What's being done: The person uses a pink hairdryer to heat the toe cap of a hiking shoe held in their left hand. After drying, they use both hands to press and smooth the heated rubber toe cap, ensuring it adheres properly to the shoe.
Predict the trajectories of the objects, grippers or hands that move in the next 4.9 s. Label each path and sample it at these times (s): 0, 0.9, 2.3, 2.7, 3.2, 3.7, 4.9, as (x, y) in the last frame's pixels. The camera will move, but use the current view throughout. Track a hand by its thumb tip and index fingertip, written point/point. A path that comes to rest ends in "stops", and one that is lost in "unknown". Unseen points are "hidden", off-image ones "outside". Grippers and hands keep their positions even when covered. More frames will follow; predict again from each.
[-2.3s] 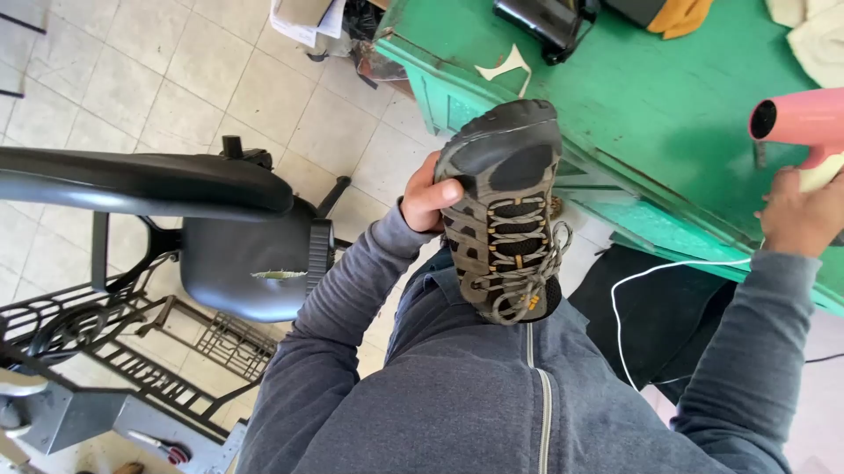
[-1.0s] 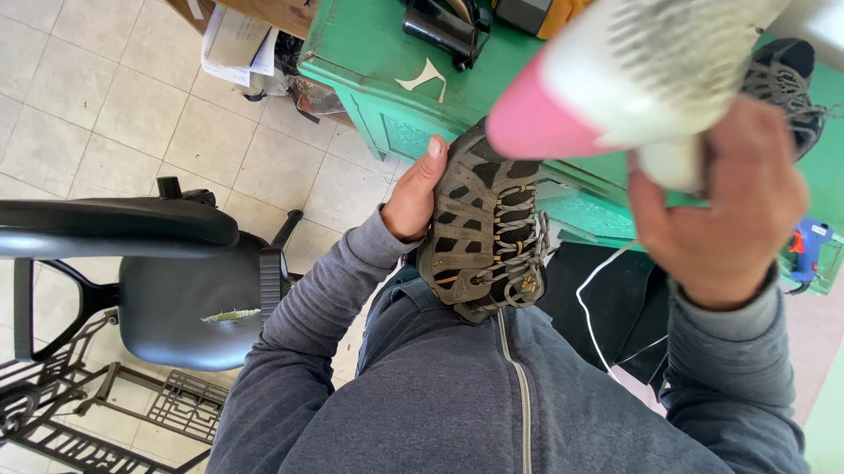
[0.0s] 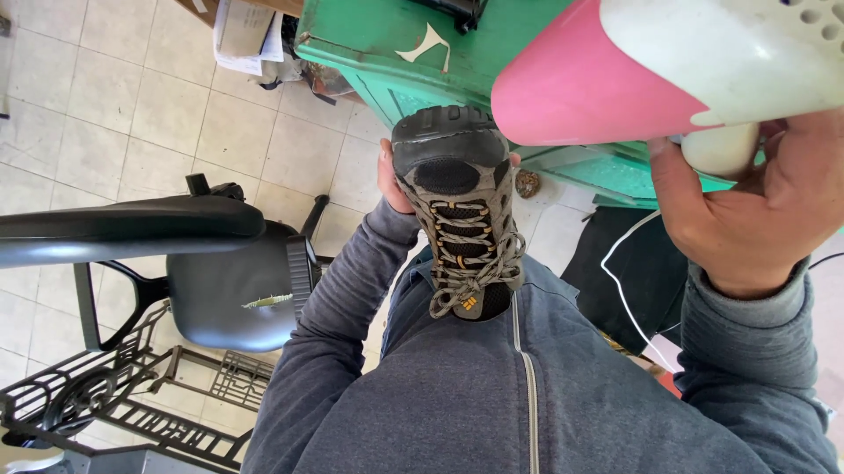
gray-brown hiking shoe with black toe cap: (459, 213) (449, 215) (457, 212) (480, 205) (489, 203) stops
pink and white hairdryer: (679, 76) (643, 89) (666, 78) (693, 67) (700, 54) (719, 40) (647, 49)
left hand: (409, 136)/(460, 130) (376, 168)/(417, 165) (416, 135)/(467, 131) (402, 141)/(456, 130) (419, 141)/(470, 128) (429, 130)/(485, 140) (426, 119)/(492, 112)
right hand: (663, 129)/(740, 92) (646, 130)/(714, 117) (641, 137)/(725, 109) (661, 133)/(742, 107) (672, 128)/(752, 87) (688, 110)/(782, 63) (677, 108)/(734, 66)

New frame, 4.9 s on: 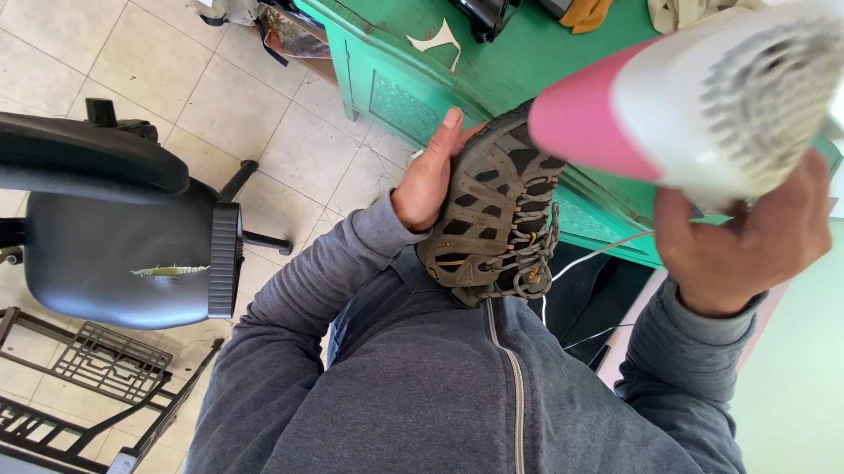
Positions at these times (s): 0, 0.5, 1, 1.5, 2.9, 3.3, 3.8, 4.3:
gray-brown hiking shoe with black toe cap: (493, 211) (494, 206) (493, 209) (498, 202) (490, 198) (479, 196) (466, 196) (447, 196)
pink and white hairdryer: (686, 108) (695, 97) (692, 108) (724, 99) (688, 110) (726, 113) (703, 107) (663, 122)
left hand: (453, 112)/(507, 123) (458, 111)/(512, 125) (460, 114)/(506, 128) (467, 121)/(513, 135) (446, 108)/(504, 113) (427, 105)/(486, 112) (414, 101)/(488, 99) (393, 106)/(416, 121)
right hand: (692, 165)/(757, 144) (680, 156)/(752, 156) (685, 159)/(748, 135) (699, 156)/(785, 143) (697, 165)/(755, 145) (697, 167)/(774, 176) (666, 163)/(743, 157) (631, 172)/(685, 233)

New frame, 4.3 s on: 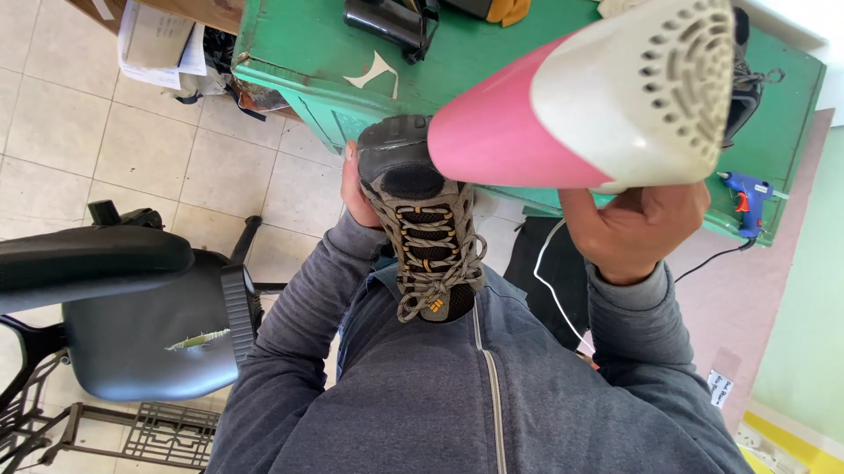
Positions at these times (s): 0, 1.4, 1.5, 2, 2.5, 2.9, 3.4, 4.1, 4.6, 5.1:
gray-brown hiking shoe with black toe cap: (421, 217) (414, 215) (413, 216) (413, 214) (438, 204) (455, 205) (465, 210) (468, 204) (473, 194) (471, 201)
pink and white hairdryer: (587, 108) (587, 108) (584, 121) (585, 110) (612, 85) (585, 74) (574, 95) (594, 89) (600, 81) (572, 85)
left hand: (348, 148)/(372, 156) (335, 146)/(370, 137) (335, 146)/(372, 136) (338, 139)/(377, 122) (364, 138)/(427, 128) (397, 129)/(452, 127) (411, 114)/(468, 122) (417, 109)/(493, 116) (443, 112)/(491, 122) (439, 113)/(489, 126)
right hand: (572, 161)/(638, 209) (559, 166)/(620, 143) (557, 167)/(595, 174) (556, 164)/(619, 140) (578, 150)/(644, 119) (595, 126)/(651, 95) (613, 154)/(648, 108) (627, 144)/(666, 109) (621, 144)/(670, 105) (610, 147)/(650, 107)

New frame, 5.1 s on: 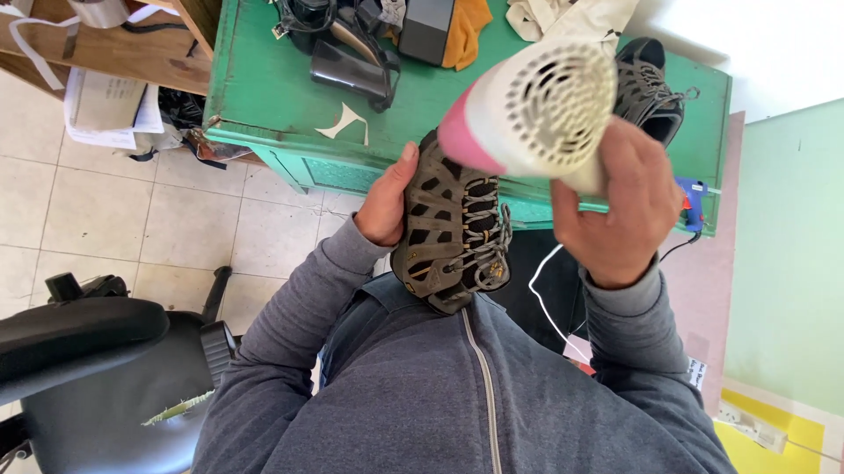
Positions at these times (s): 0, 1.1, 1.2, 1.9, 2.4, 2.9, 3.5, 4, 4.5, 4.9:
gray-brown hiking shoe with black toe cap: (451, 224) (434, 213) (430, 215) (420, 216) (412, 225) (449, 224) (467, 238) (470, 255) (572, 259) (588, 257)
pink and white hairdryer: (533, 113) (604, 104) (613, 104) (589, 117) (585, 132) (635, 123) (550, 104) (555, 109) (589, 111) (589, 111)
left hand: (412, 146)/(458, 153) (380, 149)/(435, 140) (373, 149)/(428, 138) (357, 151)/(399, 138) (353, 154)/(433, 149) (400, 161)/(444, 150) (424, 178)/(458, 175) (421, 202)/(452, 202) (597, 254)/(558, 149) (666, 224)/(681, 166)
right hand: (573, 163)/(603, 127) (583, 155)/(637, 138) (585, 158)/(649, 134) (561, 165)/(614, 142) (560, 171)/(604, 154) (615, 158)/(648, 132) (544, 140)/(554, 124) (550, 137)/(574, 120) (587, 263)/(536, 241) (575, 260)/(538, 240)

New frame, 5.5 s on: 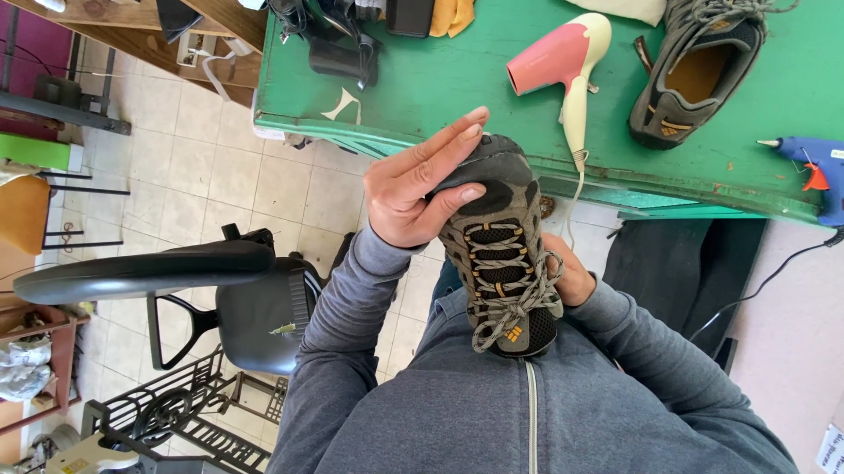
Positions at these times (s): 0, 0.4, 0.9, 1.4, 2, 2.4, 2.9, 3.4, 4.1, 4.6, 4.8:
gray-brown hiking shoe with black toe cap: (498, 245) (493, 247) (510, 264) (515, 265) (521, 270) (516, 277) (514, 283) (512, 286) (505, 285) stops
left hand: (483, 183)/(478, 139) (462, 192)/(458, 146) (457, 213)/(464, 170) (467, 207)/(464, 167) (475, 215)/(475, 178) (473, 224)/(476, 186) (484, 229)/(484, 190) (493, 230)/(486, 189) (504, 229)/(495, 185) (505, 232)/(496, 182) (492, 239)/(482, 174)
right hand: (546, 259)/(503, 233) (549, 245)/(525, 176) (494, 230)/(513, 172) (502, 212)/(505, 172) (509, 207)/(505, 180) (506, 214)/(506, 185) (512, 218)/(513, 193) (515, 219)/(522, 194) (524, 214)/(535, 187) stops

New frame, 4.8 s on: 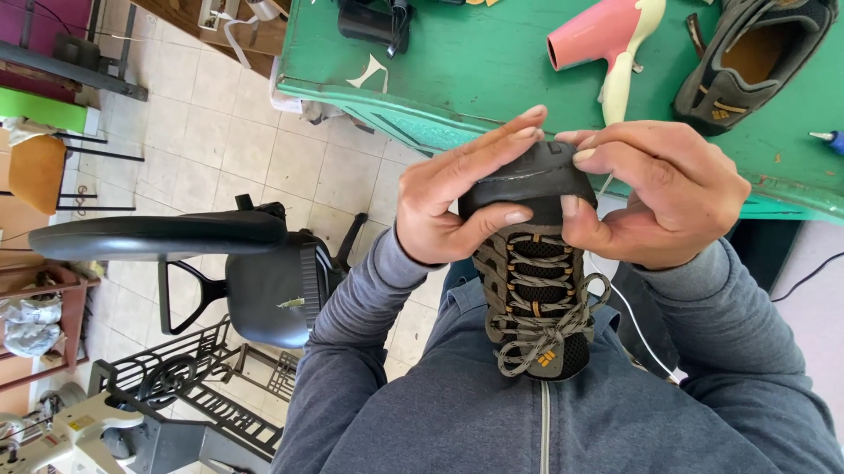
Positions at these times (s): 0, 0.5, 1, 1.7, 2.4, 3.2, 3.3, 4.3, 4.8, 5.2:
gray-brown hiking shoe with black toe cap: (533, 258) (532, 260) (542, 262) (553, 270) (560, 270) (542, 266) (536, 266) (303, 187) (294, 218) (303, 252)
left hand: (530, 211)/(527, 137) (516, 202)/(519, 150) (526, 202)/(540, 151) (473, 208)/(480, 168) (475, 211)/(485, 172) (463, 204)/(473, 167) (464, 199)/(474, 165) (275, 103)/(280, 64) (282, 121)/(258, 88) (290, 160)/(274, 132)
right hand: (566, 183)/(584, 160) (563, 187)/(580, 165) (542, 194)/(545, 165) (507, 231)/(524, 174) (510, 206)/(528, 169) (501, 210)/(510, 170) (500, 204)/(506, 167) (328, 107)/(345, 74) (303, 124)/(321, 96) (315, 167)/(335, 138)

